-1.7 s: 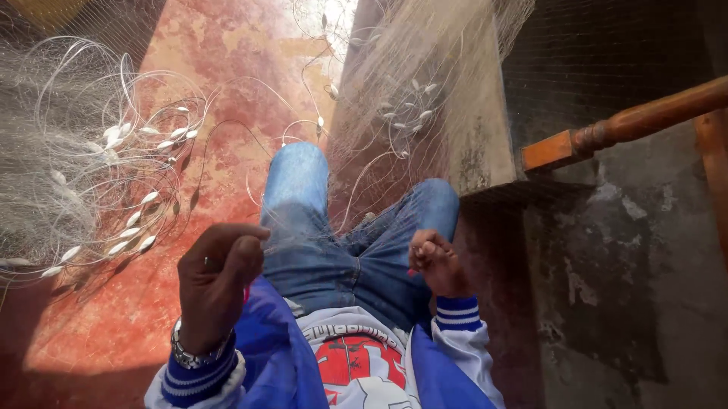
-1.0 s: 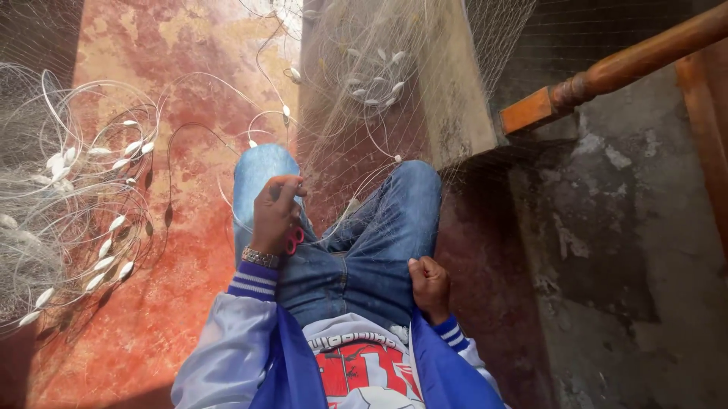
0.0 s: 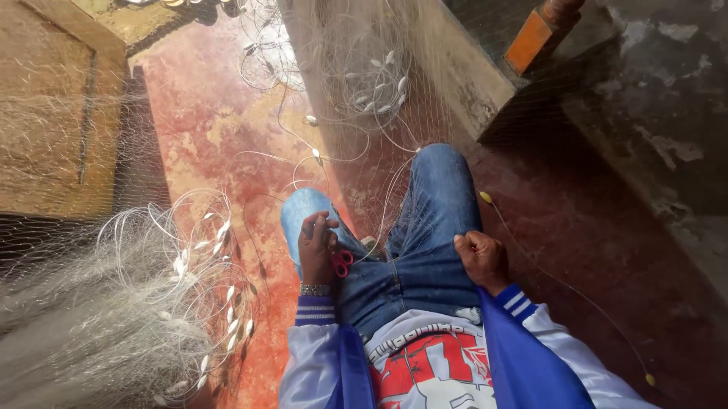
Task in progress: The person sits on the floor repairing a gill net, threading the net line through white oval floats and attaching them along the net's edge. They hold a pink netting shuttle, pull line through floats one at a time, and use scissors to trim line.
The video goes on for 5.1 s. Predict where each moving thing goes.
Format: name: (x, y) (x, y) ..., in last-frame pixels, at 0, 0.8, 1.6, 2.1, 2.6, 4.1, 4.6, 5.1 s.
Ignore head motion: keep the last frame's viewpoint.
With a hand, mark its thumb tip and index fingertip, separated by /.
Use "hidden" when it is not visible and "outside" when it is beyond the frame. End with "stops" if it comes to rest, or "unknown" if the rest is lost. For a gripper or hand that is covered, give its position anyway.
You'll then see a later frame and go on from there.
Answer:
pink-handled scissors: (340, 261) (346, 262) (341, 255) (335, 248) (320, 265) (224, 273) (225, 278) (225, 283)
pink netting shuttle: hidden hidden (415, 250) hidden hidden (394, 209) stops
gill net with white floats: (373, 85) (388, 79) (379, 41) (378, 26) (384, 6) outside outside outside
left hand: (319, 217)/(323, 213) (326, 219)/(330, 215) (336, 218)/(332, 206) (326, 219)/(332, 208) (297, 238)/(299, 237) (188, 233)/(190, 233) (186, 240)/(189, 238) (187, 244)/(190, 242)
right hand: (457, 239)/(474, 259) (461, 242)/(479, 267) (358, 260)/(366, 259) (343, 253)/(346, 251) (372, 145)/(362, 135) (379, 212)/(379, 219) stops

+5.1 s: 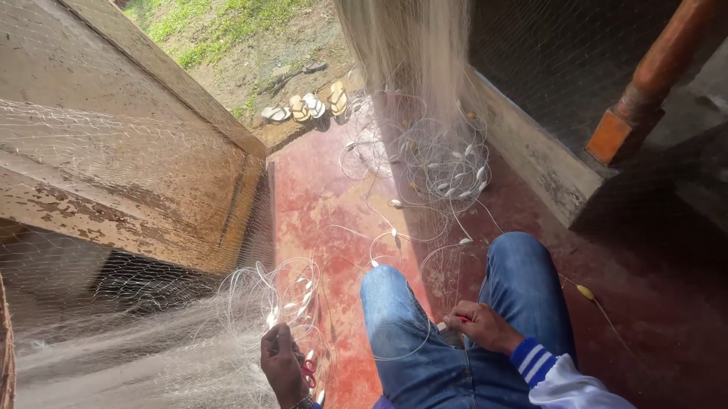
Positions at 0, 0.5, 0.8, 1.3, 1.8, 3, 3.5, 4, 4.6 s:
pink-handled scissors: (306, 370) (334, 372) (389, 374) (408, 380) (407, 382) (395, 377) stops
pink netting shuttle: (464, 319) (459, 339) (433, 383) (431, 382) (435, 366) (449, 319) stops
gill net with white floats: (435, 142) (432, 148) (429, 150) (431, 153) stops
left hand: (283, 329)/(285, 327) (320, 326)/(322, 325) (384, 324)/(386, 322) (406, 330)/(407, 327) (393, 326)/(403, 327) (390, 325)/(391, 331) stops
right hand: (447, 321)/(452, 329) (443, 330)/(450, 333) (420, 377)/(424, 373) (419, 378)/(424, 371) (420, 363)/(425, 362) (444, 326)/(439, 330) stops

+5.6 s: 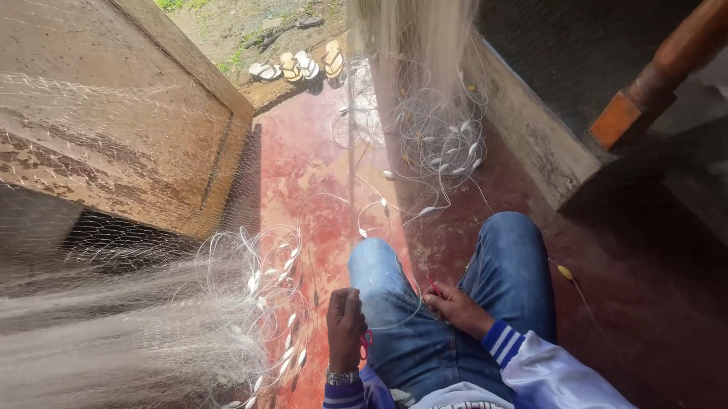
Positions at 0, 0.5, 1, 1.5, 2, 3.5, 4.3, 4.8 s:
pink-handled scissors: (364, 343) (328, 363) hidden hidden hidden hidden hidden hidden
pink netting shuttle: (433, 291) (457, 234) (414, 252) (577, 285) (603, 300) (424, 211) (575, 270) (503, 283)
gill net with white floats: (432, 125) (440, 125) (424, 132) (414, 136) (408, 142) (396, 146) (414, 140) (410, 134)
left hand: (353, 295)/(358, 295) (313, 337)/(316, 333) unknown
right hand: (427, 298)/(425, 302) (447, 239)/(441, 231) (406, 255)/(407, 258) (559, 277)/(556, 291) (581, 285)/(572, 290) (413, 219)/(411, 205) (555, 265)/(549, 275) (488, 282)/(488, 291)

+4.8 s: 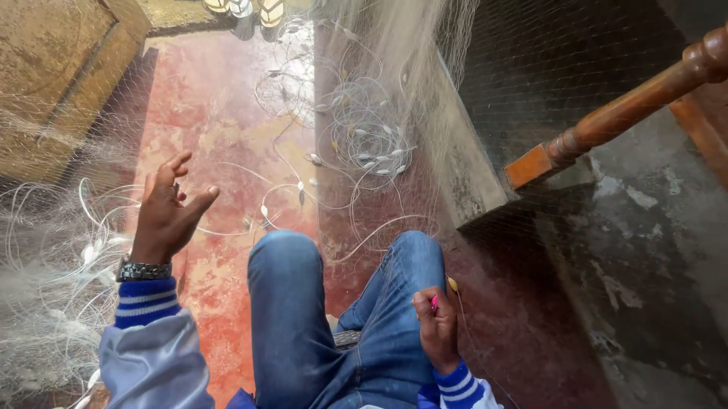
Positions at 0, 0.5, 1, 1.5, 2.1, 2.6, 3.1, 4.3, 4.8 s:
pink-handled scissors: hidden hidden hidden hidden (342, 220) (348, 228) (254, 192) hidden (380, 232)
pink netting shuttle: (433, 302) (423, 337) (414, 362) (409, 319) (459, 176) (413, 120) (496, 211) (498, 272) (471, 285)
gill net with white floats: (381, 119) (382, 126) (363, 120) (362, 107) (377, 100) (390, 79) (394, 88) (376, 104) (358, 110)
left hand: (213, 190)/(188, 156) (382, 221)/(377, 207) (413, 161)/(420, 155) (342, 151)/(353, 154) (322, 179)/(331, 186) (309, 214)/(321, 212) (214, 136)/(216, 136) (425, 166)/(442, 152) (431, 159)/(456, 142)
right hand: (420, 299)/(416, 307) (406, 330)/(404, 335) (400, 359)/(403, 367) (398, 312)/(390, 307) (446, 179)/(449, 161) (390, 131)/(384, 102) (466, 212)/(464, 213) (500, 269)/(496, 268) (469, 287)/(467, 282)

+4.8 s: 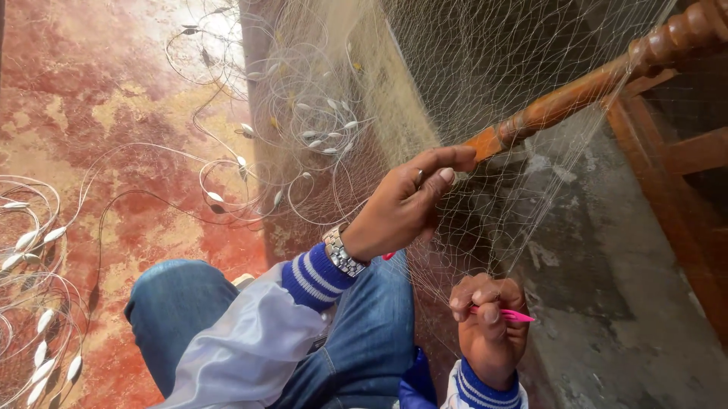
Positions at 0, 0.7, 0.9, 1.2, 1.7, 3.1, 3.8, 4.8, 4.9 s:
pink-handled scissors: (389, 253) (372, 244) (366, 241) (358, 229) (356, 226) (434, 225) (447, 274) hidden hidden
pink netting shuttle: (505, 314) (493, 289) (449, 305) (349, 385) hidden (346, 379) stops
gill net with white floats: (358, 114) (350, 151) (334, 144) (364, 125) (362, 101) (342, 118) (339, 130) (349, 133) (349, 131)
left hand: (447, 175)/(469, 154) (409, 184)/(422, 178) (398, 171)/(411, 168) (375, 159)/(388, 157) (362, 152)/(376, 151) (372, 182)/(386, 173) (312, 145)/(286, 93) (352, 194)/(358, 195) (335, 192)/(339, 192)
right hand: (487, 307)/(481, 300) (512, 300)/(519, 257) (455, 321)/(461, 287) (355, 392)/(352, 386) (347, 386)/(348, 373) (432, 230)/(434, 218) (435, 271)/(428, 267) outside outside

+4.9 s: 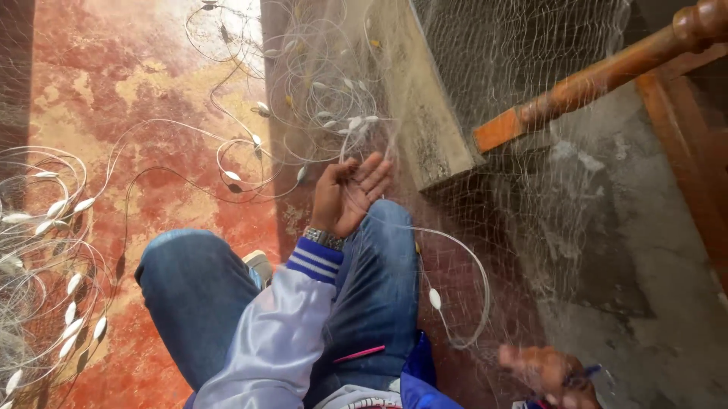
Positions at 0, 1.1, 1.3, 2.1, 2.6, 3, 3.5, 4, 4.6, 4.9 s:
pink-handled scissors: hidden (509, 332) (505, 328) (470, 330) (479, 315) (416, 314) (392, 260) (455, 278) (456, 286) (440, 286)
gill net with white floats: (364, 102) (357, 109) (356, 107) (356, 103) (347, 108) (339, 107) (356, 106) (354, 105) (372, 104) (396, 96)
left hand: (350, 166)/(353, 166) (351, 218)/(364, 220) (334, 220)/(377, 222) (308, 158)/(322, 152) (322, 204)/(334, 180) (335, 200)/(336, 178) (349, 207)/(353, 200) (343, 205)/(348, 191) (304, 255)/(318, 232) (394, 264)/(421, 264)
right hand: (561, 403)/(555, 403) (507, 323)/(501, 323) (501, 316)/(497, 316) (463, 318)/(458, 319) (483, 297)/(480, 291) (409, 292)/(399, 286) (411, 207)/(382, 205) (497, 254)/(493, 250) (491, 270)/(485, 268) (460, 270)/(453, 270)

